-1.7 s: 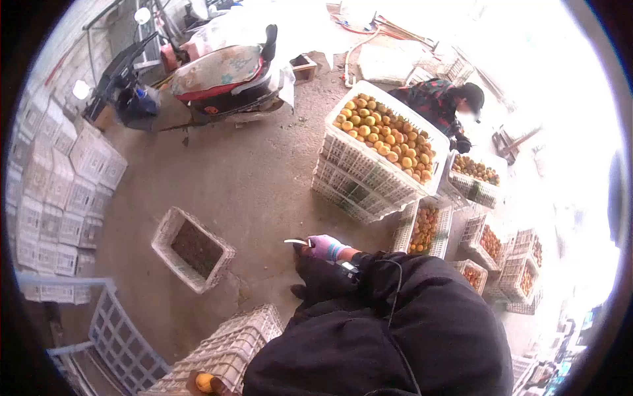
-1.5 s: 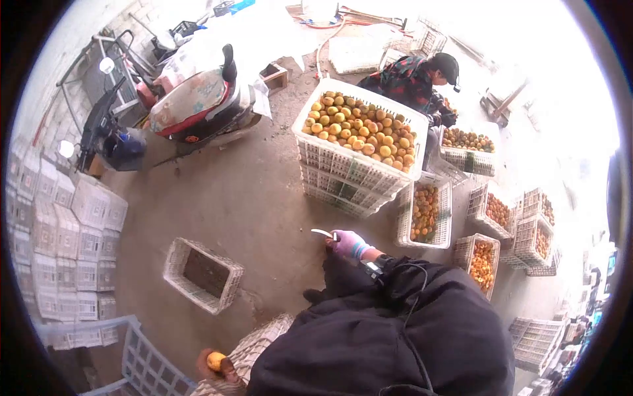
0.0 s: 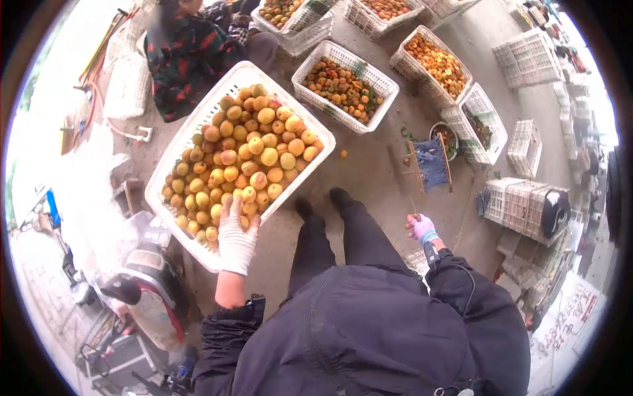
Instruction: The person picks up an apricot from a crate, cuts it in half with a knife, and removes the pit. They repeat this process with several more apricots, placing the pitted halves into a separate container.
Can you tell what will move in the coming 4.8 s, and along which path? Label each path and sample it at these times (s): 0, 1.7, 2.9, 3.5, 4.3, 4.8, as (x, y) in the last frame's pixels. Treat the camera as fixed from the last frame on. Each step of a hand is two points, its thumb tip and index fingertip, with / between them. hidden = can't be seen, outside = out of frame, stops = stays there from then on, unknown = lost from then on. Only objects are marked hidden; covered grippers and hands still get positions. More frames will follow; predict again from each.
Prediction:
curved knife with red handle: (414, 211) (340, 155) (366, 176) (335, 195) (316, 302) (268, 336)
orange apricot: (343, 153) (341, 151) (333, 191) (272, 215) (282, 296) (248, 324)
left hand: (257, 216)/(239, 193) (278, 199)/(272, 189) (321, 183)/(323, 171) (273, 224)/(261, 197) (301, 323)/(268, 301) (254, 351)/(232, 330)
right hand: (409, 211)/(410, 214) (338, 161)/(339, 161) (348, 197)/(342, 177) (326, 217)/(336, 190) (340, 302)/(327, 295) (281, 339)/(277, 330)

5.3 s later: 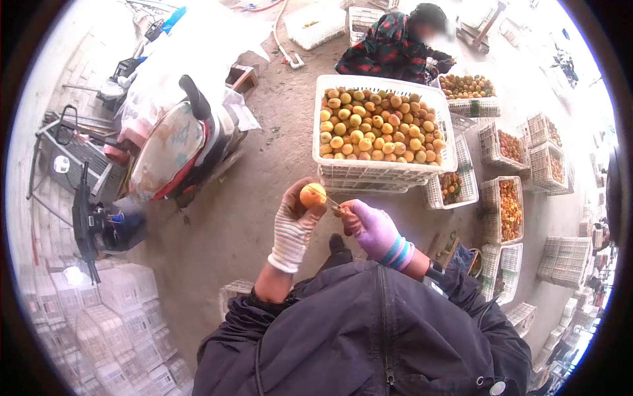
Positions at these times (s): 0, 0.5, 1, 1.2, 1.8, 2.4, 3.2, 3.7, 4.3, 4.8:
curved knife with red handle: (334, 205) (314, 212) (299, 216) (301, 217) (288, 220) (287, 198) (315, 186) (308, 189) (313, 184) (331, 188)
orange apricot: (313, 196) (297, 204) (280, 208) (284, 208) (263, 209) (288, 216) (308, 213) (302, 219) (310, 210) (327, 215)
left hand: (326, 202)/(311, 177) (311, 211)/(294, 186) (275, 208)/(283, 190) (291, 211)/(282, 187) (254, 208)/(278, 194) (275, 213)/(286, 195) (282, 213)/(281, 208) (255, 202)/(294, 201) (294, 207)/(309, 204) (325, 211)/(333, 201)
right hand: (350, 216)/(347, 210) (324, 219)/(327, 217) (307, 222)/(316, 220) (307, 221)/(314, 218) (298, 225)/(304, 221) (293, 224)/(294, 192) (319, 204)/(302, 200) (306, 210)/(297, 205) (306, 214)/(319, 191) (327, 224)/(329, 199)

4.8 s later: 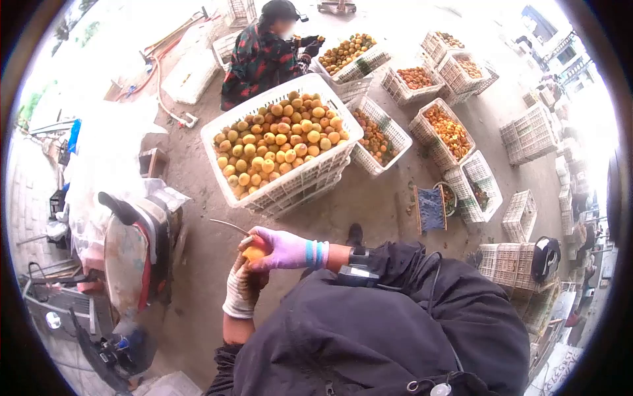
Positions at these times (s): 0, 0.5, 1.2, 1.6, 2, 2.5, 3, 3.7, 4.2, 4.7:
curved knife with red handle: (240, 232) (332, 190) (473, 123) (435, 140) (441, 157) (414, 158) (416, 143) (370, 101) (356, 100) (343, 97)
orange apricot: (253, 255) (326, 207) (462, 120) hidden hidden hidden hidden hidden hidden hidden
yellow apricot: hidden hidden hidden hidden (297, 139) (307, 114) (342, 108) (359, 83) (349, 81) (334, 82)
left hand: (248, 254)/(255, 239) (304, 227)/(298, 214) (341, 195)/(332, 185) (311, 148)/(305, 135) (301, 153)/(300, 140) (311, 116)/(308, 106) (352, 115)/(344, 100) (365, 81)/(358, 80) (357, 79)/(349, 77) (343, 80)/(332, 75)
right hand: (254, 264)/(246, 241) (331, 201)/(323, 199) (472, 117)/(467, 122) (432, 140)/(429, 143) (434, 159)/(433, 162) (410, 160)/(408, 163) (416, 144)/(412, 147) (377, 102)/(377, 106) (363, 105)/(366, 103) (351, 101)/(354, 100)

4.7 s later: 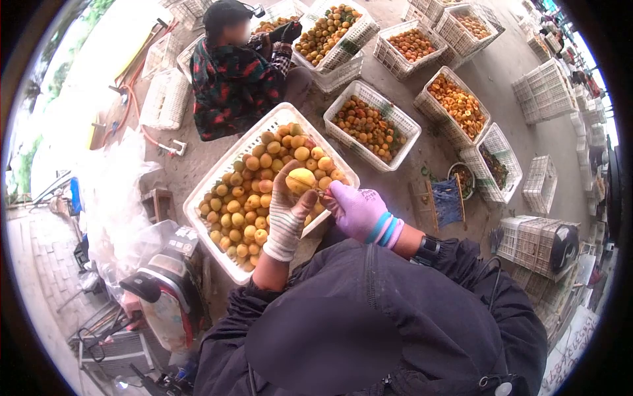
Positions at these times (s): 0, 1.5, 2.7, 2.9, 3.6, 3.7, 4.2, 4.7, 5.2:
curved knife with red handle: (319, 192) (298, 194) (289, 190) (323, 141) (438, 157) (446, 162) (475, 98) (411, 126) (325, 159)
yellow apricot: (301, 181) (283, 187) (294, 199) (310, 189) (422, 176) (431, 179) hidden hidden hidden
left hand: (311, 184)/(298, 159) (276, 180)/(282, 170) (284, 183)/(306, 177) (283, 176)/(309, 172) (362, 131)/(351, 128) (371, 138)/(362, 134) (350, 190)/(345, 183) (299, 179)/(289, 162) (284, 163)/(286, 158)
right hand: (332, 197)/(336, 191) (308, 198)/(314, 194) (293, 195)/(298, 186) (321, 158)/(311, 161) (429, 168)/(426, 165) (438, 170)/(436, 168) (466, 99)/(460, 104) (414, 128)/(405, 135) (330, 164)/(333, 165)

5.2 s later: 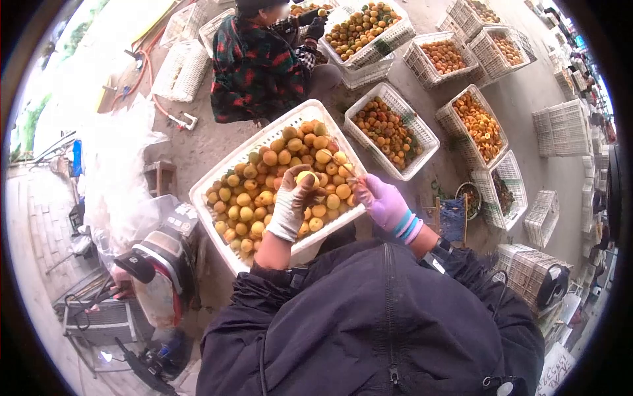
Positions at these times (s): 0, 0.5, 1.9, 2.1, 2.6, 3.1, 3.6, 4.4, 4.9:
curved knife with red handle: (354, 175) (322, 198) (316, 208) (316, 208) (345, 203) (290, 205) (324, 163) (328, 173) (292, 194)
yellow-orange apricot: (307, 181) (299, 187) (297, 201) (297, 200) (286, 196) (309, 208) (309, 208) (319, 204) (305, 215)
left hand: (310, 172)/(311, 164) (306, 189)/(296, 166) (297, 200)/(298, 179) (300, 203)/(302, 182) (269, 194)/(297, 179) (300, 198)/(316, 186) (280, 194)/(311, 188) (284, 195)/(303, 204) (280, 200)/(313, 186)
right hand: (360, 183)/(360, 182) (328, 204)/(337, 199) (321, 213)/(332, 210) (321, 213)/(331, 210) (340, 214)/(348, 201) (301, 215)/(305, 203) (325, 176)/(313, 181) (324, 200)/(320, 186) (310, 216)/(312, 195)

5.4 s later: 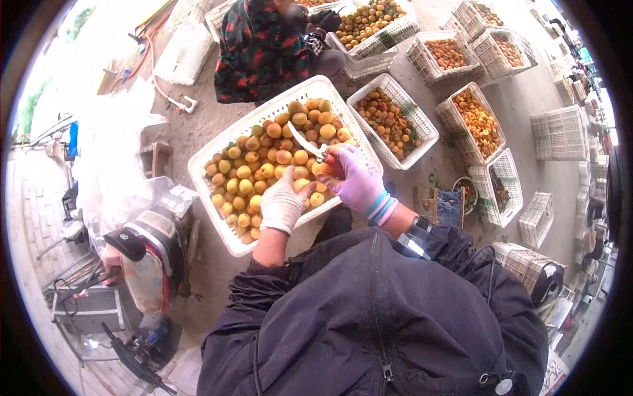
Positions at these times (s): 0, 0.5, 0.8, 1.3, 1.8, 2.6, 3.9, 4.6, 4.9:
curved knife with red handle: (315, 149) (372, 142) (425, 139) (510, 122) (449, 153) (336, 164) (326, 170) (325, 171) (322, 177)
yellow-orange apricot: (321, 170) (363, 165) (416, 162) hidden hidden hidden hidden hidden hidden
greenish-yellow apricot: hidden hidden hidden hidden (321, 167) (312, 155) (305, 159) (310, 160) (289, 157)
left hand: (311, 180)/(294, 167) (352, 143)/(364, 144) (398, 141)/(399, 155) (378, 186)/(369, 177) (328, 170)/(313, 155) (317, 158)/(308, 136) (291, 151)/(312, 138) (305, 154)/(311, 143) (277, 152)/(301, 146)
right hand: (324, 172)/(332, 150) (374, 163)/(363, 150) (425, 155)/(419, 145) (508, 112)/(506, 117) (452, 148)/(444, 151) (346, 172)/(351, 171) (341, 181)/(343, 174) (340, 181)/(340, 173) (341, 183)/(347, 180)

